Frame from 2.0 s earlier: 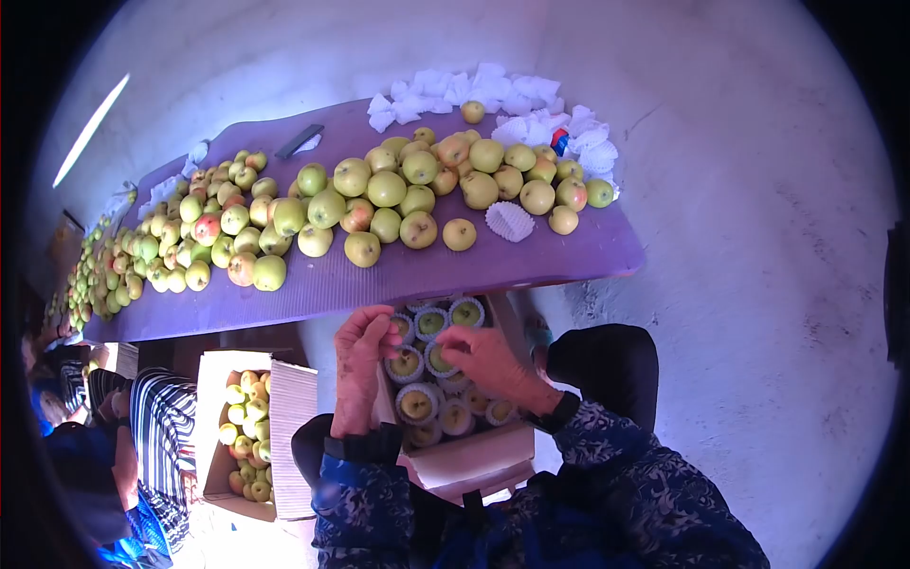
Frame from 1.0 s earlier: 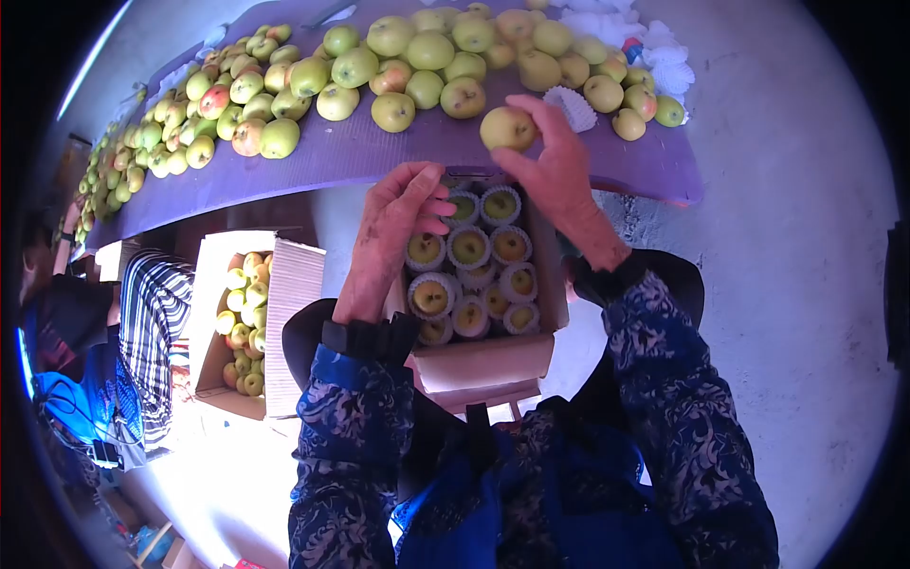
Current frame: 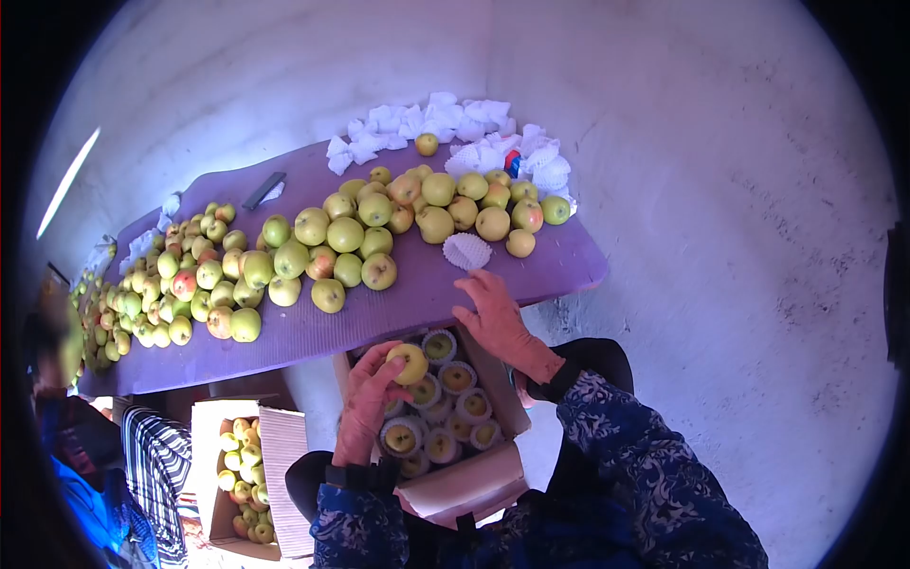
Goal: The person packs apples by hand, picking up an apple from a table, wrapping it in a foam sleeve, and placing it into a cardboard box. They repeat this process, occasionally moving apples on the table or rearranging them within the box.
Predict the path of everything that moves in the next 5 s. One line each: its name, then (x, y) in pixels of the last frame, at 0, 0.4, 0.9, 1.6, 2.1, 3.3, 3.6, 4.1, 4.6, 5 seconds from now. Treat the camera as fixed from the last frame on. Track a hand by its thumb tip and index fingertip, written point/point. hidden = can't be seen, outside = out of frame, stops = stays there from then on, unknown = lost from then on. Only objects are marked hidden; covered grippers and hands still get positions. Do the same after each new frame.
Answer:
yellow-green apple: (407, 363) (398, 350) (395, 347) (392, 353) (367, 353) (394, 371) (387, 366) (389, 371) (405, 359) (408, 366)
white foam net sleeve: (466, 252) (461, 247) (464, 246) (422, 304) (410, 339) (389, 343) (383, 340) (387, 345) (402, 348) (403, 363)
left hand: (399, 359)/(402, 344) (392, 361)/(390, 330) (375, 351)/(387, 326) (411, 375)/(385, 329) (372, 361)/(359, 327) (388, 363)/(396, 364) (386, 363)/(374, 355) (392, 362)/(383, 361) (379, 357)/(387, 362) (375, 363)/(375, 367)
right hand: (458, 312)/(461, 283) (462, 268)/(465, 251) (468, 259)/(476, 242) (440, 299)/(438, 290) (423, 328)/(423, 319) (408, 346)/(405, 338) (407, 345)/(405, 336) (420, 359)/(415, 345) (411, 380)/(409, 336) (412, 379)/(411, 347)

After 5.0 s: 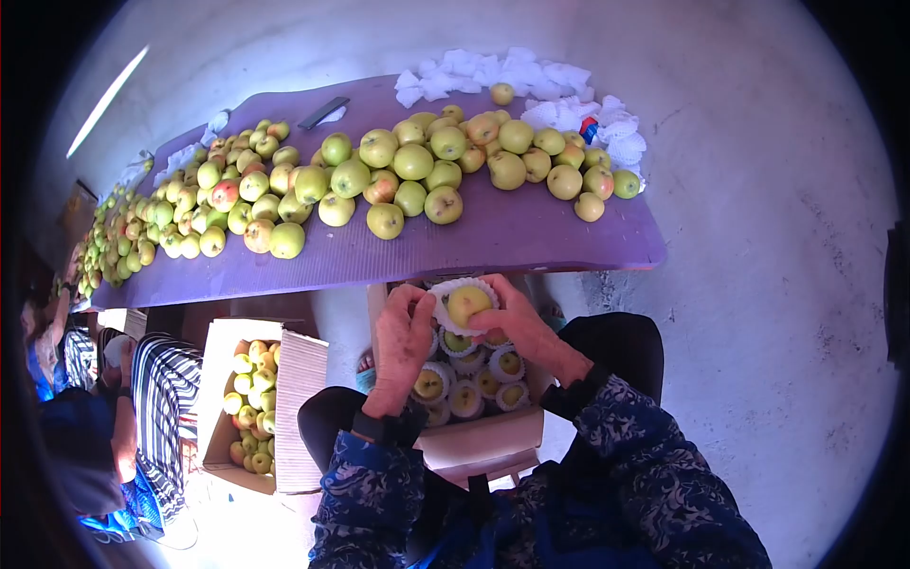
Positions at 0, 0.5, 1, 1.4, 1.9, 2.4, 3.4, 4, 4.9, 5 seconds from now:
yellow-green apple: (468, 306) (465, 322) (452, 302) (456, 304) (467, 307) (467, 343) (460, 400) (456, 401) (430, 409) (430, 407)
white foam net sleeve: (462, 303) (465, 322) (452, 302) (456, 306) (467, 306) (467, 344) (460, 399) (456, 401) (430, 412) (430, 409)
left hand: (432, 297)/(428, 302) (459, 311)/(453, 297) (446, 301)/(443, 280) (450, 302)/(453, 285) (446, 301)/(445, 285) (432, 302)/(427, 289) (434, 394)/(436, 379) (430, 379)/(431, 371) (426, 375)/(431, 363) (426, 375)/(430, 362)
right hand: (469, 321)/(470, 288) (470, 340)/(463, 298) (455, 326)/(467, 284) (453, 332)/(468, 278) (456, 330)/(467, 282) (461, 363)/(465, 326) (457, 409)/(455, 401) (453, 411)/(451, 397) (425, 420)/(429, 396) (424, 420)/(429, 395)

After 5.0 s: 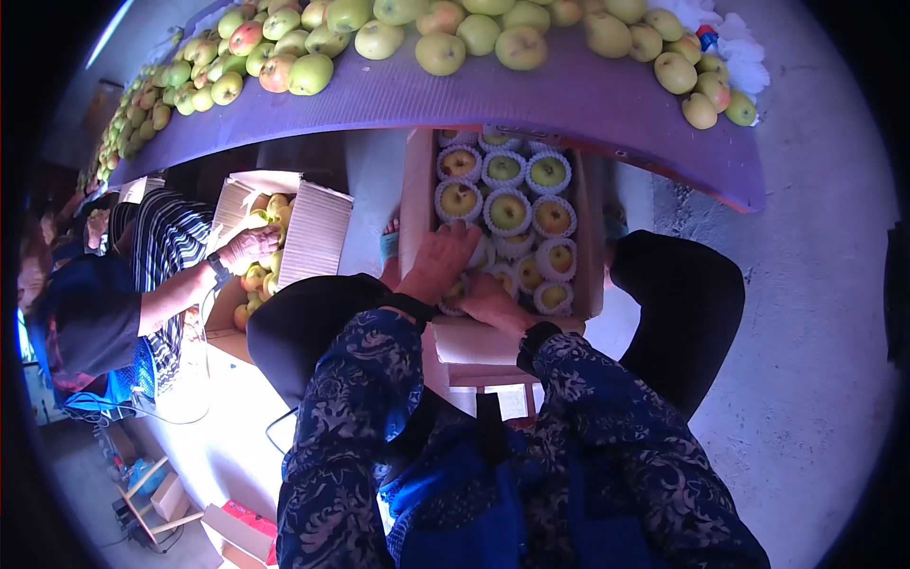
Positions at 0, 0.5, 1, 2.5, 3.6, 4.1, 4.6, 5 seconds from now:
blemished yellow-green apple: (520, 48) (520, 48) (520, 48) (520, 48) (571, 114) (574, 144) (588, 158) (586, 161)
left hand: (459, 251)/(467, 237) (459, 262)/(468, 248) (467, 216)/(467, 185) (529, 188)/(524, 180) (561, 113)/(552, 101) (585, 134)/(584, 132) (602, 153)/(589, 144) (598, 158)/(586, 145)
right hand: (445, 306)/(458, 275) (471, 316)/(484, 282) (461, 313)/(464, 307) (525, 68)/(549, 31) (564, 144)/(584, 81) (667, 118)/(680, 83) (753, 100)/(754, 92) (738, 85)/(736, 76)

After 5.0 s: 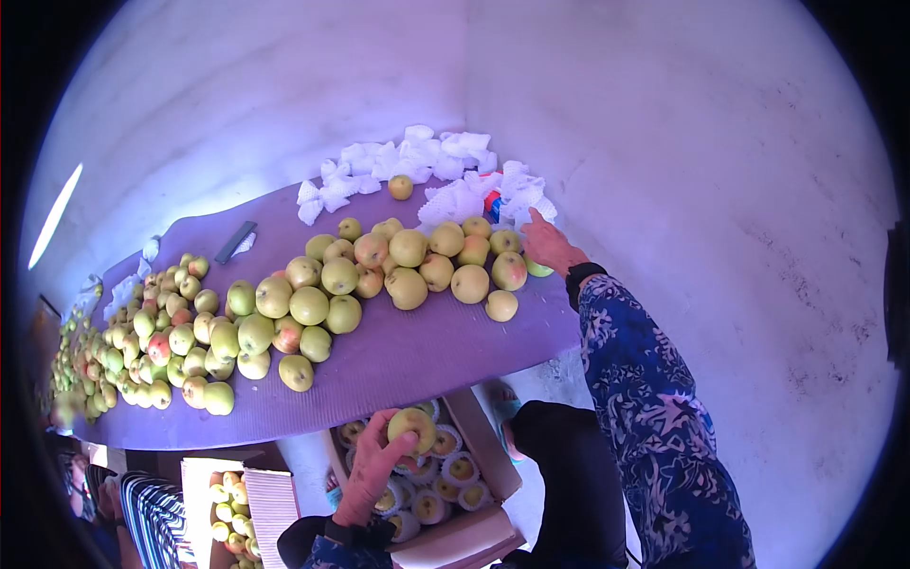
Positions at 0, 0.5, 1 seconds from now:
white foam net sleeve: (530, 212) (523, 223) (407, 331)
left hand: (412, 434)/(408, 418) (418, 437)/(415, 419) (407, 457)/(393, 410)
right hand: (527, 244)/(524, 233) (543, 227)/(541, 208) (436, 310)/(431, 305)

